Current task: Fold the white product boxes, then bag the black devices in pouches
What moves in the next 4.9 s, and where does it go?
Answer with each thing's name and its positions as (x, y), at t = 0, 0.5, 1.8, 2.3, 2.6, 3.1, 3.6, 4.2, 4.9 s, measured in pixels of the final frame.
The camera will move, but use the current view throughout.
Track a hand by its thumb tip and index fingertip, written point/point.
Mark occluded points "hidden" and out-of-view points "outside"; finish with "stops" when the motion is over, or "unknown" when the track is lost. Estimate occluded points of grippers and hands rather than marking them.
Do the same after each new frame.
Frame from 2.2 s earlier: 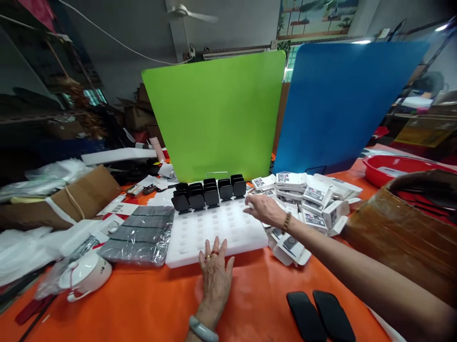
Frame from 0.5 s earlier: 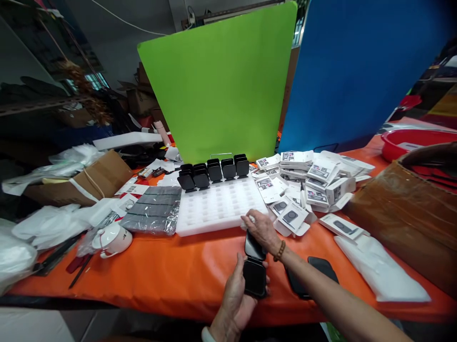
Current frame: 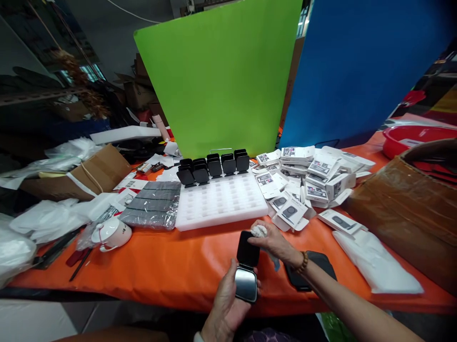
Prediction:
white and blue wiping cloth: (261, 233) (256, 260) (208, 172) (217, 170) (240, 220) (246, 236) (253, 260) (264, 296) (291, 283)
black folding device: (247, 268) (246, 271) hidden (261, 271) stops
black folding device: hidden hidden (197, 174) (200, 192) (221, 241) (240, 262) (229, 271) (231, 280) (245, 271)
left hand: (236, 256)/(247, 262) (237, 260)/(242, 258) (220, 233)/(218, 216) (206, 222)/(211, 218) (213, 230)/(223, 231) (228, 246)/(244, 253) (224, 255)/(225, 256) (236, 273)/(233, 269) (246, 268)/(244, 253)
right hand: (247, 243)/(252, 240) (249, 267)/(244, 266) (206, 174)/(204, 171) (204, 173)/(207, 172) (224, 213)/(226, 211) (236, 209)/(237, 216) (226, 255)/(227, 258) (238, 278)/(240, 275) (281, 269)/(277, 266)

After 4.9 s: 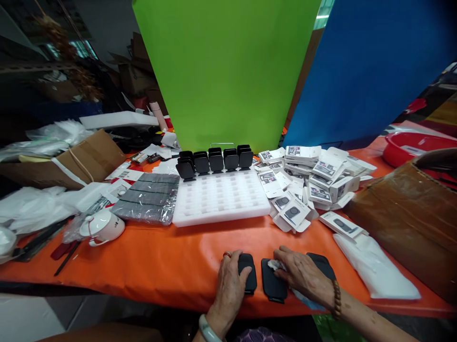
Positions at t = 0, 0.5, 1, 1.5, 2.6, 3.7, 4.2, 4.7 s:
white and blue wiping cloth: (293, 285) (217, 186) (191, 168) (246, 215) (266, 241) (235, 294) (322, 275) (321, 274)
black folding device: hidden (183, 170) (177, 165) (223, 243) (243, 269) (213, 275) (220, 272) (232, 264)
left hand: (247, 268)/(244, 253) (214, 229)/(211, 215) (205, 218)/(204, 209) (214, 234)/(229, 236) (229, 255)/(241, 265) (213, 271)/(215, 270) (221, 271)/(210, 257) (260, 296)/(247, 255)
right hand: (282, 271)/(278, 267) (207, 173)/(205, 170) (180, 155)/(181, 152) (238, 198)/(237, 199) (246, 226)/(251, 236) (219, 268)/(222, 275) (308, 254)/(302, 250) (312, 287)/(304, 258)

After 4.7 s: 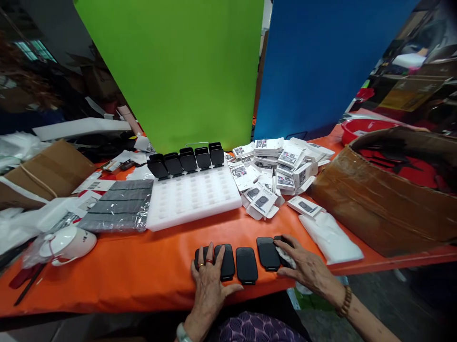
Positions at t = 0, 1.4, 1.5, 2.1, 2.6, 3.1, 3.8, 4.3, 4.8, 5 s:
white and blue wiping cloth: (286, 254) (261, 199) (262, 217) (256, 186) (222, 165) (219, 162) (210, 227) (250, 200) (265, 243) (229, 252)
black folding device: hidden (213, 157) (213, 157) (213, 157) (211, 156) (206, 155) (229, 223) (245, 242) (237, 241) (225, 254)
white product box: (262, 201) (263, 187) (263, 186) hidden hidden hidden (265, 174) stops
white product box: (253, 193) (246, 187) (245, 187) (240, 183) (244, 177) stops
white product box: (243, 177) (243, 177) (243, 177) (230, 166) hidden hidden (231, 164) stops
left hand: (235, 284)/(222, 248) (205, 248)/(200, 234) (204, 248)/(200, 233) (196, 250)/(192, 236) (196, 231)/(195, 213) (196, 215)/(202, 199) (221, 226)/(227, 223) (231, 226)/(249, 241) unknown
right hand: (278, 267)/(273, 242) (249, 186)/(249, 185) (245, 201)/(244, 198) (244, 178)/(244, 180) (215, 155)/(211, 153) (212, 151)/(207, 149) (222, 220)/(212, 219) (250, 187)/(249, 200) (242, 223)/(246, 225) (234, 251)/(230, 250)

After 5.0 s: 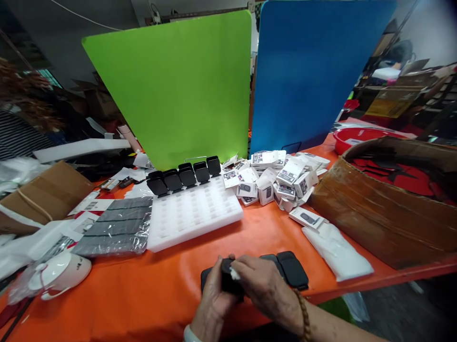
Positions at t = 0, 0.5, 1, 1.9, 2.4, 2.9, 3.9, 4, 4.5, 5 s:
white and blue wiping cloth: (235, 274) (268, 284) (306, 236) (208, 182) (239, 210) (215, 236) (228, 252) (262, 256) (257, 212) (186, 182)
black folding device: (231, 276) (245, 269) (280, 233) (274, 237) stops
black folding device: hidden hidden (203, 173) (196, 174) (216, 227) (231, 276) (224, 265) (238, 249) (259, 240) (259, 240)
left hand: (227, 255)/(229, 259) (236, 254)/(243, 256) (232, 253)/(235, 255) (208, 243)/(207, 225) (198, 227)/(214, 226) (221, 247)/(235, 249) (215, 249)/(219, 254) (216, 245)/(221, 250) (192, 231)/(189, 224) (189, 234)/(190, 221)
right hand: (240, 272)/(235, 272) (254, 273)/(247, 265) (283, 227)/(283, 227) (199, 172)/(196, 171) (215, 201)/(217, 201) (216, 236)/(212, 234) (230, 261)/(227, 261) (240, 246)/(239, 246) (256, 214)/(255, 212) (186, 181)/(185, 180)

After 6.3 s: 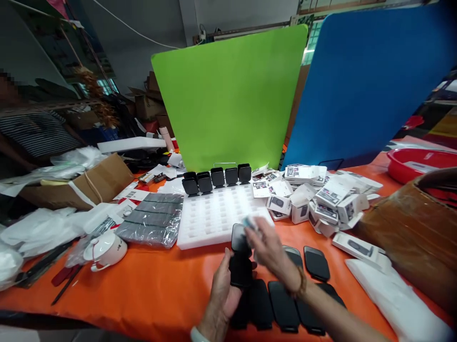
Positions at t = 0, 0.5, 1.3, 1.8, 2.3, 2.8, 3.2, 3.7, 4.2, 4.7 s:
white and blue wiping cloth: (249, 225) (282, 249) (251, 304) (285, 260) (222, 191) (219, 186) (239, 230) (251, 234) (230, 306) (251, 265)
black folding device: (241, 256) (254, 276) (242, 299) (268, 257) stops
black folding device: hidden hidden hidden (205, 183) (202, 184) (202, 191) (229, 260) (246, 283) (223, 297) (240, 274)
left hand: (233, 249)/(241, 251) (245, 264)/(256, 274) (240, 272)/(244, 276) (216, 241)/(211, 232) (215, 234)/(208, 221) (212, 231)/(207, 223) (220, 249)/(232, 251) (230, 265)/(253, 277) (223, 265)/(231, 267) (222, 269)/(225, 273)
right hand: (243, 234)/(241, 231) (261, 224)/(264, 236) (255, 298)/(242, 289) (271, 251)/(268, 244) (213, 186)/(213, 183) (206, 178)/(207, 177) (233, 231)/(230, 224) (242, 226)/(244, 236) (232, 298)/(224, 297) (249, 273)/(250, 275)

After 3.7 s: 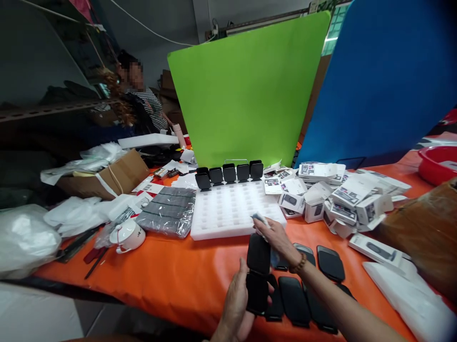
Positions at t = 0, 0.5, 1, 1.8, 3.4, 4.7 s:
white and blue wiping cloth: (263, 228) (242, 293) (263, 257) (234, 201) (246, 222) (242, 300)
black folding device: (258, 274) (235, 284) (252, 265) (256, 253) stops
black folding device: (203, 181) (203, 181) (203, 181) (203, 181) (257, 276) (231, 293)
left hand: (243, 255)/(264, 269) (235, 255)/(242, 258) (235, 259)/(237, 263) (217, 232)/(216, 223) (242, 255)/(259, 261) (229, 272)/(233, 274)
right hand: (254, 220)/(256, 229) (244, 286)/(236, 284) (260, 265)/(261, 266) (233, 203)/(233, 203) (242, 232)/(237, 232) (248, 300)/(235, 290)

